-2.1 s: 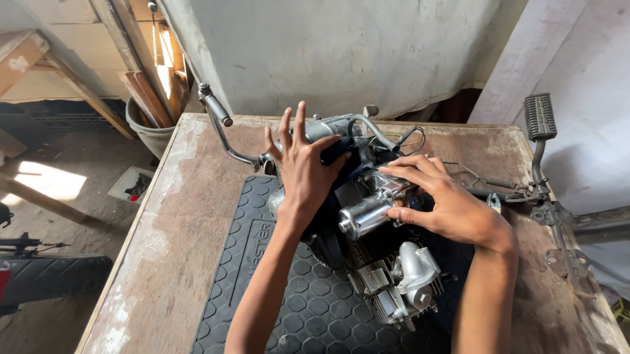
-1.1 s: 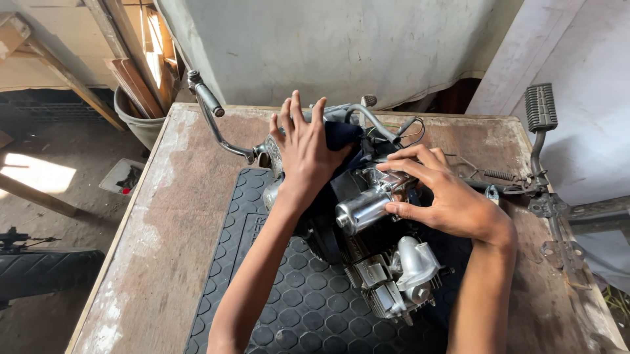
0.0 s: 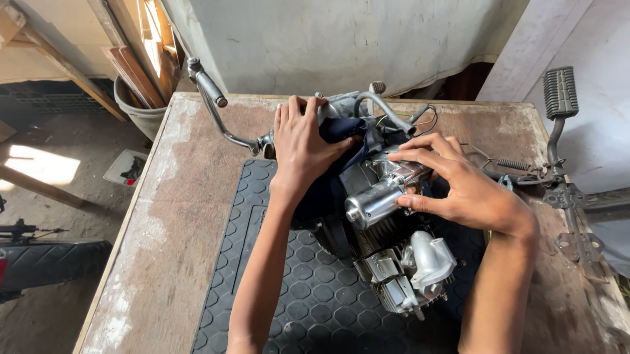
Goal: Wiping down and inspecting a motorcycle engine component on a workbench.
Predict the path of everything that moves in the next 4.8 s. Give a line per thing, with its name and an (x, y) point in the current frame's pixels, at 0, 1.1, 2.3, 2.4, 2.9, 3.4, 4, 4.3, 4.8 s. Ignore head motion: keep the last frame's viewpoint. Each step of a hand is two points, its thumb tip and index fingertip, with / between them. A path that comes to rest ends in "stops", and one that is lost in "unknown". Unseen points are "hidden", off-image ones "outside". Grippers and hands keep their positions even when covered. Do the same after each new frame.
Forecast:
dark navy blue cloth: (333, 160) (332, 164) (328, 166) (328, 166) (325, 170) stops
left hand: (352, 142)/(322, 104) (347, 145)/(317, 109) (350, 139)/(313, 110) stops

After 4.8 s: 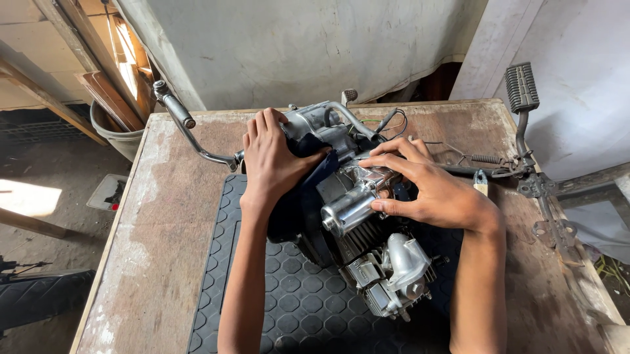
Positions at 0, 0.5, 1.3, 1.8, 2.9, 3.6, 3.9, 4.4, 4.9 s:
dark navy blue cloth: (301, 180) (301, 181) (300, 189) (305, 193) (284, 193) (299, 139) (294, 131) (297, 139) (277, 144)
left hand: (327, 150)/(283, 124) (328, 148)/(285, 124) (305, 156)/(284, 126) (311, 165)/(321, 134) (283, 148)/(273, 141) (302, 148)/(302, 123) (309, 127)/(294, 108) (303, 143)/(296, 109) (320, 155)/(314, 130)

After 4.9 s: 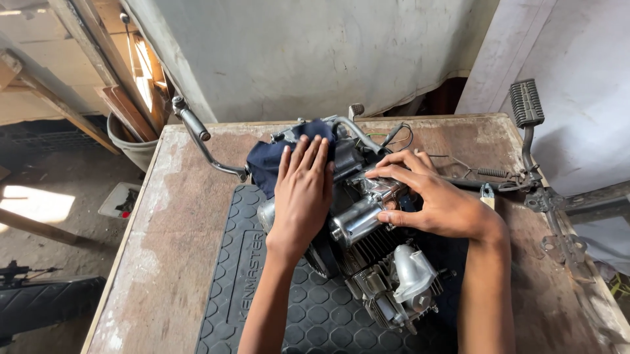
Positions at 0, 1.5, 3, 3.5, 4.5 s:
dark navy blue cloth: (285, 153) (283, 151) (289, 171) (297, 170) (302, 161)
left hand: (327, 165)/(321, 141) (305, 160)/(277, 136) (320, 195)/(306, 151) (339, 188)/(316, 146) (346, 184)/(310, 127)

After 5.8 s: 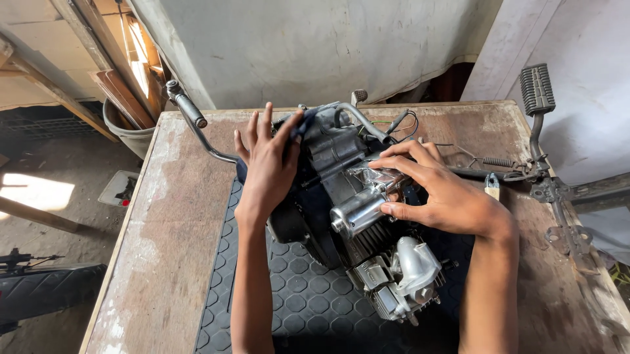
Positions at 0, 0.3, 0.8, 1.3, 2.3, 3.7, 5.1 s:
dark navy blue cloth: (293, 152) (277, 160) (293, 155) (298, 165) (301, 156) (306, 160) (299, 167)
left hand: (293, 149)/(301, 115) (326, 157)/(328, 137) (341, 171)/(321, 144) (329, 157)/(333, 149) (322, 143)/(317, 132) (328, 151)/(308, 132) (342, 188)/(352, 158)
right hand: (384, 212)/(371, 169) (384, 213)/(369, 170) (384, 212)/(372, 168) (383, 212)/(370, 169) (383, 212)/(371, 168) (383, 213)/(370, 170) (378, 201)/(373, 157)

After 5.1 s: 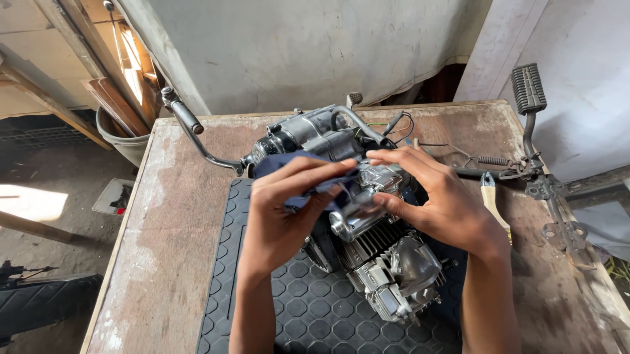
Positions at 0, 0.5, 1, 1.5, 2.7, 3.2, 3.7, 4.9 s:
dark navy blue cloth: (297, 171) (399, 176) (455, 201) (410, 204) (350, 187) (359, 195) (370, 163) (294, 131)
left hand: (340, 191)/(349, 161) (381, 218)/(377, 153) (357, 202)/(359, 189) (335, 197)/(327, 154) (327, 181)/(320, 166) (324, 189)/(315, 178) (351, 198)/(346, 180) (301, 151)/(281, 136)
right hand: (377, 203)/(370, 160) (413, 189)/(425, 172) (410, 183)/(444, 125) (407, 190)/(425, 167) (376, 195)/(398, 145) (370, 225)/(363, 177) (385, 198)/(397, 163) (406, 195)/(390, 177)

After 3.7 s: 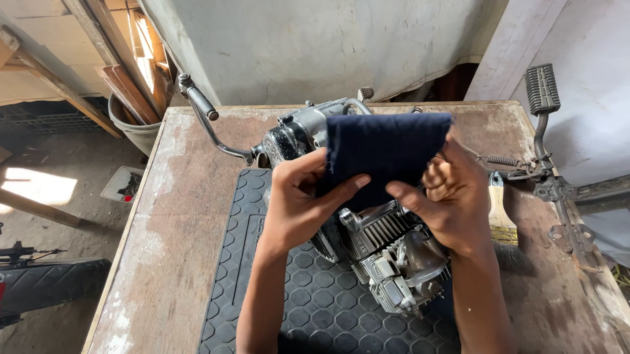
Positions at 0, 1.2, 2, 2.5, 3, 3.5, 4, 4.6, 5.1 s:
dark navy blue cloth: (382, 152) (308, 118) (311, 121) (316, 109) (312, 110) (318, 111) (320, 110) (326, 107) (280, 132)
left hand: (362, 186)/(359, 168) (314, 140)/(295, 123) (328, 148)/(323, 125) (326, 116)/(321, 98) (339, 128)/(340, 108) (330, 129)/(338, 108) (320, 118)/(328, 112) (325, 113)/(331, 103) (285, 151)/(295, 128)
right hand: (396, 188)/(409, 153) (417, 185)/(403, 166) (436, 168)/(424, 146) (398, 157)/(376, 155) (393, 156)/(387, 167) (393, 160)/(389, 172) stops

